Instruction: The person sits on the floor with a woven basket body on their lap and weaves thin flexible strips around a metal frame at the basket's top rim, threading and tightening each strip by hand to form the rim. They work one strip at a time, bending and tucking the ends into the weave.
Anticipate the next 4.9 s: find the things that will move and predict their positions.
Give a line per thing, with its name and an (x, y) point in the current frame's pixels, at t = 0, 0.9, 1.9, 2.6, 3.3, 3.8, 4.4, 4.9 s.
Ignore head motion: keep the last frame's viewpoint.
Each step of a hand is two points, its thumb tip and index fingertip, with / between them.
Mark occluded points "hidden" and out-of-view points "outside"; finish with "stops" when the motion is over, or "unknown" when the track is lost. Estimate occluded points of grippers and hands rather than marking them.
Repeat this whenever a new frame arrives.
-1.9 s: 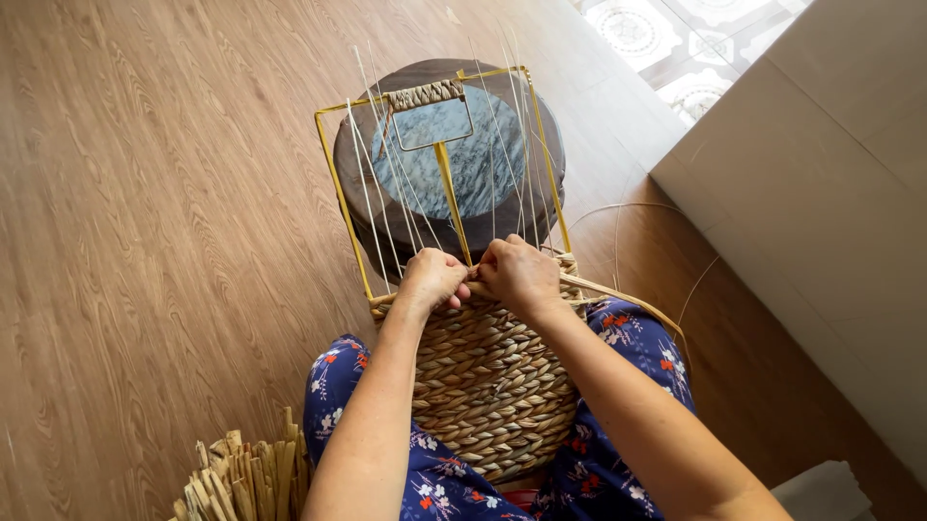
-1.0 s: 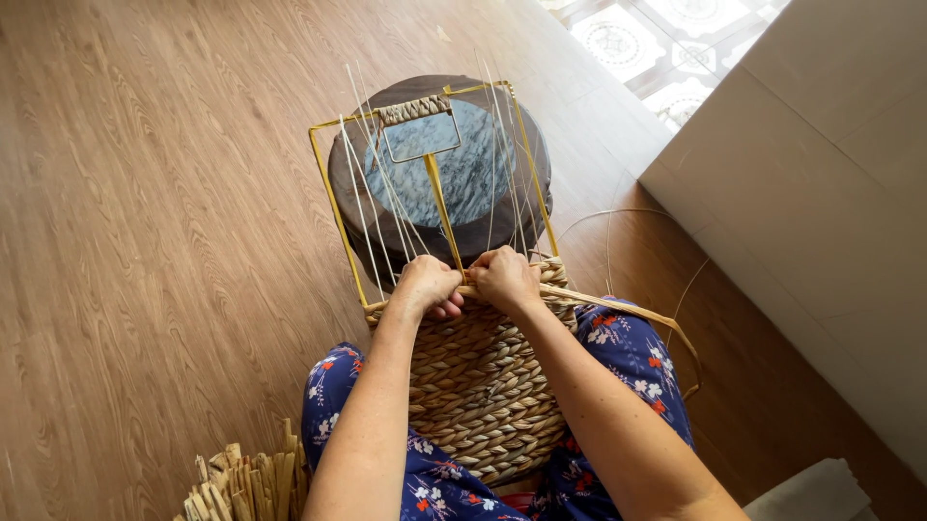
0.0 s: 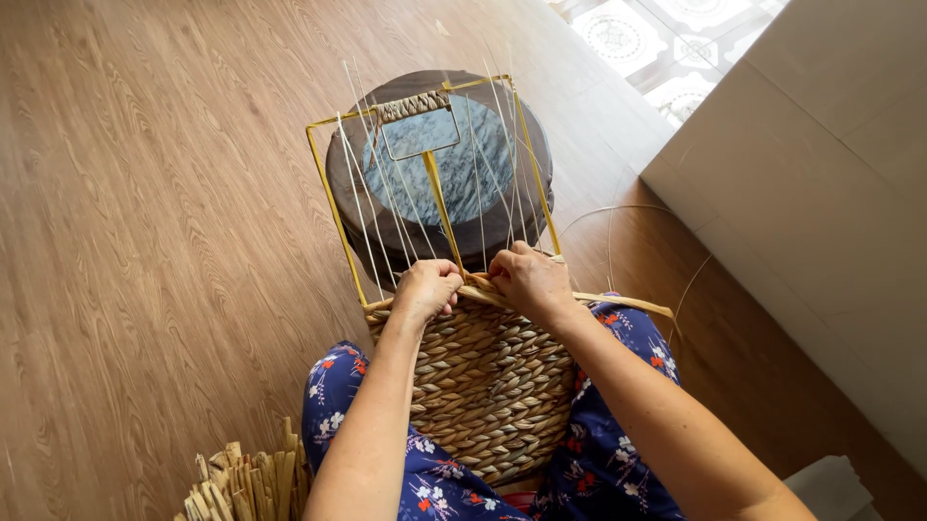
woven basket panel on yellow metal frame: (466, 317) (466, 314) (467, 312) (467, 313) (468, 308) (472, 310) (453, 311) (458, 341)
long dried water hyacinth strip: (616, 300) (514, 283) (579, 288) (636, 256) (588, 191) (545, 268) (515, 269) (523, 303)
shorter dried water hyacinth strip: (481, 281) (503, 238) (533, 261) hidden hidden (548, 281) (515, 278) (523, 313)
left hand: (456, 277)/(466, 280) (474, 263)/(474, 264) (492, 266)/(495, 260) (500, 279)/(501, 277) (490, 256)/(491, 256) (490, 246)/(497, 260) (361, 326)/(369, 322) (372, 361)/(370, 350)
right hand: (495, 283)/(498, 276) (509, 233)/(517, 217) (552, 262)/(551, 246) (538, 255)/(541, 249) (541, 236)/(525, 242) (555, 253)/(565, 255) (537, 269)/(546, 263) (548, 298)/(555, 292)

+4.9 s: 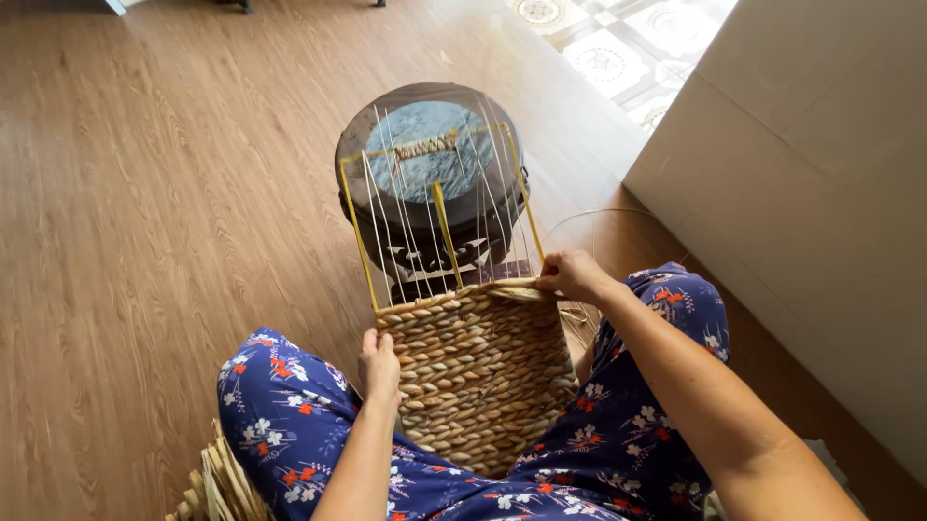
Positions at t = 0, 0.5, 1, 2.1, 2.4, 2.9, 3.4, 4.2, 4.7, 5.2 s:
long dried water hyacinth strip: (519, 287) (519, 286) (523, 288) (518, 291) (525, 293) (536, 295) (548, 297) (541, 288) (605, 242) (567, 215)
shorter dried water hyacinth strip: (519, 295) (519, 295) (523, 297) (518, 283) (618, 265) (524, 229) (589, 197) (529, 274) (537, 290) (545, 305)
left hand: (386, 333)/(385, 325) (389, 337)/(386, 330) (464, 308)/(467, 298) (497, 276)/(492, 273) (501, 282)/(506, 284) (497, 277)/(494, 271) (509, 283)/(508, 280) (508, 271)/(502, 262) (519, 285)/(515, 284) (509, 283)/(512, 281)
right hand: (540, 282)/(547, 277) (536, 281)/(544, 277) (541, 284)/(544, 273) (529, 296)/(538, 288) (538, 276)/(542, 274) (504, 263)/(507, 262) (555, 237)/(549, 247) (542, 271)/(554, 263) (526, 253)/(526, 247) (541, 241)/(538, 242)

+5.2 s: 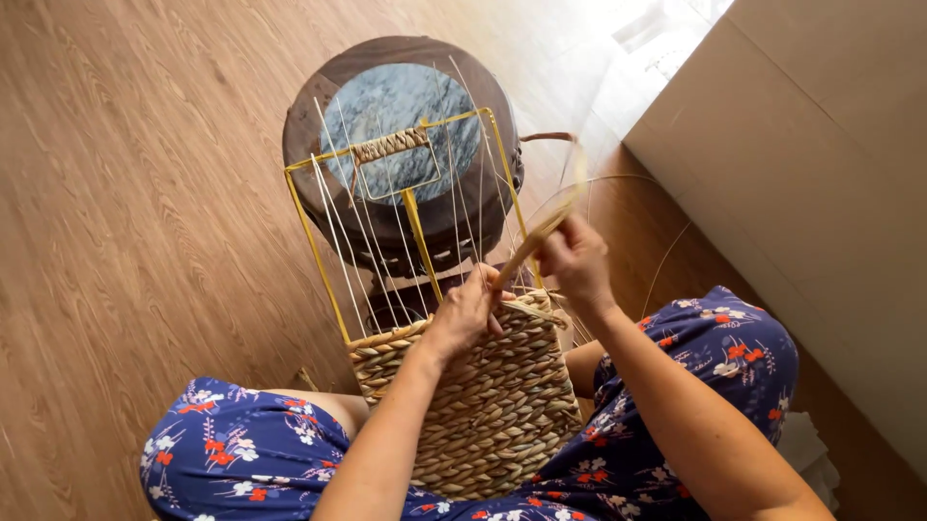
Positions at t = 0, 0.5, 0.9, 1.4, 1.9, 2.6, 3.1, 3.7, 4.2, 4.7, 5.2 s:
long dried water hyacinth strip: (562, 205) (529, 271) (532, 284) (560, 274) (559, 279) (556, 285) (535, 293) (548, 283) (544, 180) (535, 131) (473, 133)
shorter dried water hyacinth strip: (536, 311) (531, 301) (531, 302) (544, 265) (523, 230) (633, 217) (531, 284) hidden hidden hidden (549, 285)
left hand: (494, 286)/(498, 282) (509, 278)/(517, 261) (497, 276)/(497, 276) (513, 275)/(507, 262) (510, 285)/(507, 273) (516, 272)/(515, 269) (509, 256)/(504, 259) (517, 280)/(508, 246) (531, 274)/(523, 280) (527, 269)/(523, 262) (518, 253)/(520, 257)
right hand: (532, 240)/(528, 240) (526, 275)/(537, 250) (543, 274)/(557, 267) (553, 265)/(558, 259) (517, 270)/(518, 268) (564, 221)/(546, 241) (544, 277)/(565, 276) (558, 290)/(567, 280) (525, 245)/(528, 223) (522, 251)/(510, 240) (571, 219)/(560, 225)

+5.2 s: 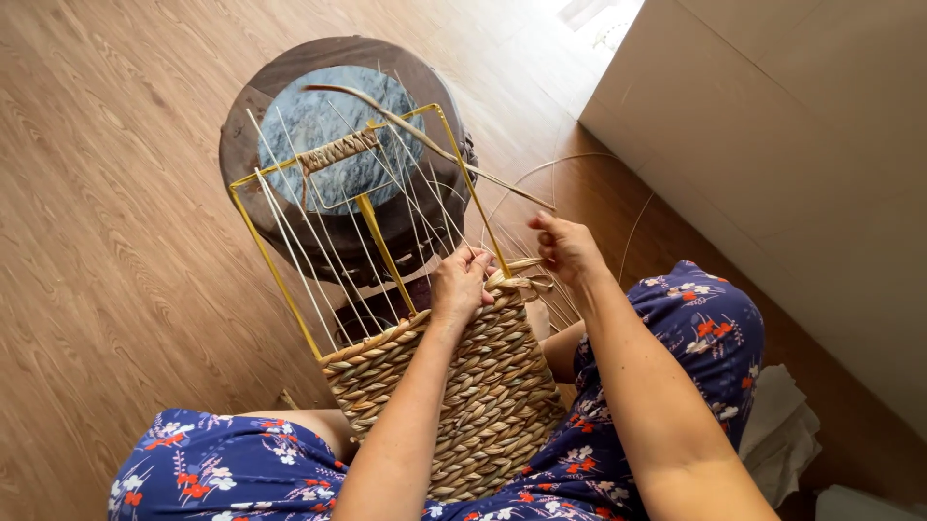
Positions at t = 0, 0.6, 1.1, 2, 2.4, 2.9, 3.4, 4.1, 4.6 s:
long dried water hyacinth strip: (427, 140) (752, 172) (479, 368) (484, 377) (515, 381) (349, 373) (447, 215) (325, 308) (314, 392)
shorter dried water hyacinth strip: (521, 284) (517, 281) (513, 278) hidden hidden (489, 358) (487, 372) (491, 375) (482, 307)
left hand: (487, 255)/(490, 259) (539, 276)/(518, 256) (497, 249)/(499, 253) (487, 243)/(478, 245) (483, 319)/(480, 294) (480, 417)/(506, 423) (484, 252)/(477, 268) (414, 323)/(411, 322) (482, 330)/(461, 315)
right hand: (539, 215)/(529, 222) (643, 195)/(594, 202) (522, 279)/(526, 277) (501, 280)/(489, 267) (506, 270)/(503, 252) (485, 267)/(483, 259) (495, 254)/(492, 255) (479, 262)/(481, 259) (493, 235)/(488, 239)

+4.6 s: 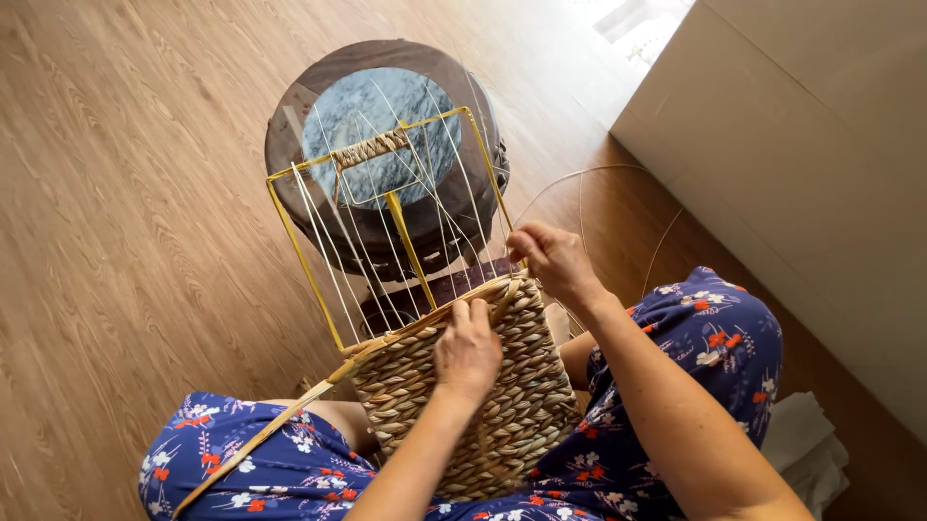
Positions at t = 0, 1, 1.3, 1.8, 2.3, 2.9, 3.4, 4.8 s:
long dried water hyacinth strip: (333, 379) (303, 369) (311, 387) (322, 398) (413, 345) (323, 225) (383, 236) (310, 370)
shorter dried water hyacinth strip: (500, 307) (383, 187) (420, 211) (408, 227) (408, 326) (367, 305) (459, 326) (429, 197)
left hand: (499, 330)/(479, 314) (444, 224)/(469, 228) (478, 286)/(444, 255) (451, 288)/(444, 287) (433, 338)/(398, 287) (460, 284)/(467, 281) (428, 246)/(458, 259) (467, 280)/(478, 260)
right hand: (515, 237)/(510, 240) (498, 269)/(493, 268) (487, 275)/(486, 276) (488, 265)/(489, 262) (486, 259)/(490, 256) (480, 272)/(483, 266) (486, 271)/(482, 276) (477, 278)/(477, 272)

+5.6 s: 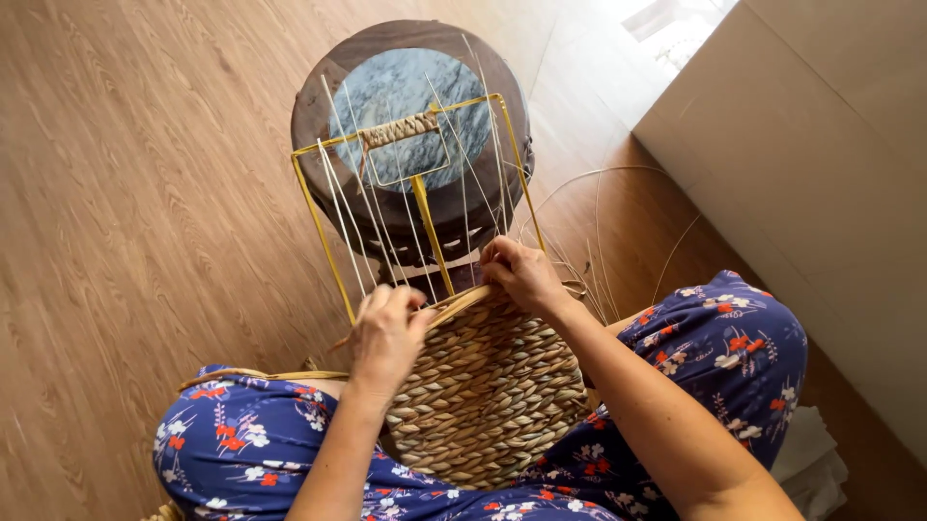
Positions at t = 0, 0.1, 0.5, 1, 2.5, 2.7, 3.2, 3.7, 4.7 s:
long dried water hyacinth strip: (311, 375) (308, 372) (315, 314) (416, 226) (418, 290) (373, 311) (369, 318) (398, 325) (414, 331)
shorter dried water hyacinth strip: (427, 310) (376, 322) (375, 323) (374, 325) hidden (445, 212) (448, 226) (382, 311) (391, 300)
left hand: (417, 310)/(411, 310) (470, 320)/(454, 281) (434, 301)/(429, 289) (464, 243)/(471, 261) (428, 286)/(408, 281) (458, 289)/(450, 290) (445, 254)/(431, 255) (392, 333)/(387, 353) unknown
right hand: (486, 265)/(487, 262) (485, 263)/(485, 258) (470, 284)/(472, 275) (486, 262)/(483, 263) (452, 286)/(453, 277) (462, 266)/(466, 253) (455, 273)/(456, 275) (460, 270)/(451, 258) (466, 272)/(458, 256)

